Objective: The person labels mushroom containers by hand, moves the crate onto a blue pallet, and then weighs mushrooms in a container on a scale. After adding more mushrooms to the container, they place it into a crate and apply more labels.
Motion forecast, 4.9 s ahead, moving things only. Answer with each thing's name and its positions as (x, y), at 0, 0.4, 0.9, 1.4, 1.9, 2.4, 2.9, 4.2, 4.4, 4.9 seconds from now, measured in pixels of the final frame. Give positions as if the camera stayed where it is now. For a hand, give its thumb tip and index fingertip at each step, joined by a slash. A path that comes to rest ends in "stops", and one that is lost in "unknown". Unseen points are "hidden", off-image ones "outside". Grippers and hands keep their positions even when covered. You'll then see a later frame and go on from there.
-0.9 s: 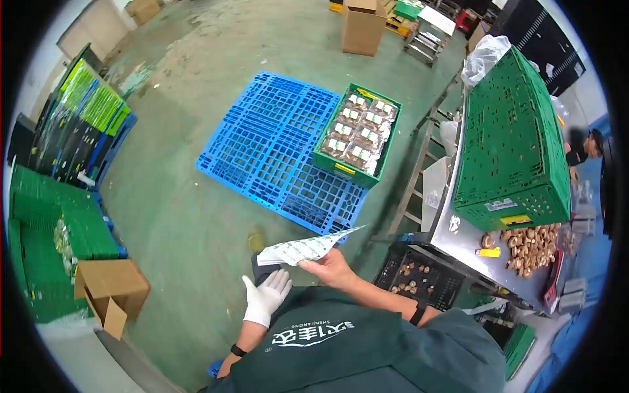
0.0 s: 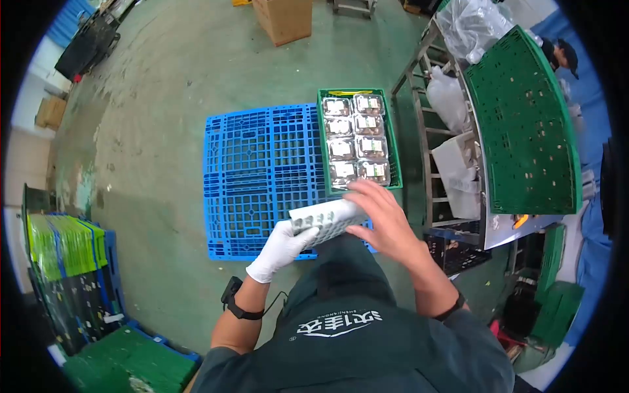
white sheet of small green stickers: (327, 220) (343, 157) (363, 99) (349, 89) (327, 146) (332, 163) (338, 151) (341, 134) (333, 136) (334, 131)
small oval green-and-white sticker: hidden hidden hidden hidden (381, 169) (381, 181) (372, 155) (374, 144) stops
small oval green-and-white sticker: hidden hidden hidden hidden hidden hidden hidden hidden (349, 128) (373, 131)
left hand: (315, 230)/(320, 221) (319, 136)/(311, 112) (358, 74)/(357, 81) (359, 81)/(355, 85) (342, 135)/(341, 138) (333, 149)/(332, 152) (337, 138)/(336, 142) (342, 125)/(342, 132) (340, 124)/(341, 130) (337, 117)/(336, 124)
right hand: (353, 228)/(353, 204) (359, 158)/(353, 153) (378, 83)/(379, 79) (364, 89)/(367, 90) (376, 167)/(379, 171) (374, 178)/(380, 183) (373, 156)/(372, 158) (347, 126)/(350, 124) (352, 125)/(354, 126) (367, 129)/(373, 134)

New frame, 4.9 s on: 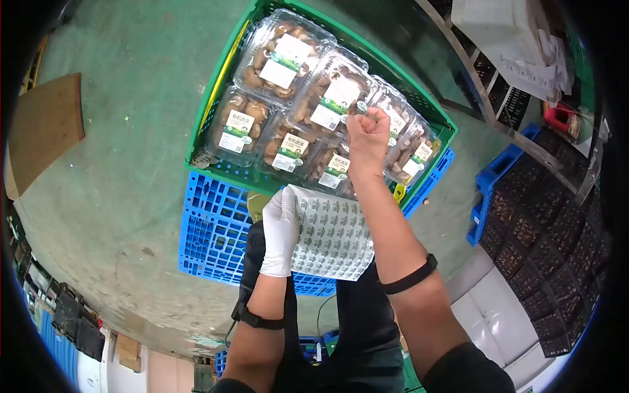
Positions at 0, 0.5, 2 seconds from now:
white sheet of small green stickers: (329, 236) (320, 214) (468, 363)
small oval green-and-white sticker: (361, 106) (344, 115) hidden
left hand: (288, 188)/(303, 197) (277, 185)/(293, 197) (489, 361)/(487, 351)
right hand: (348, 117)/(366, 110) (348, 103)/(359, 101) (470, 350)/(467, 345)

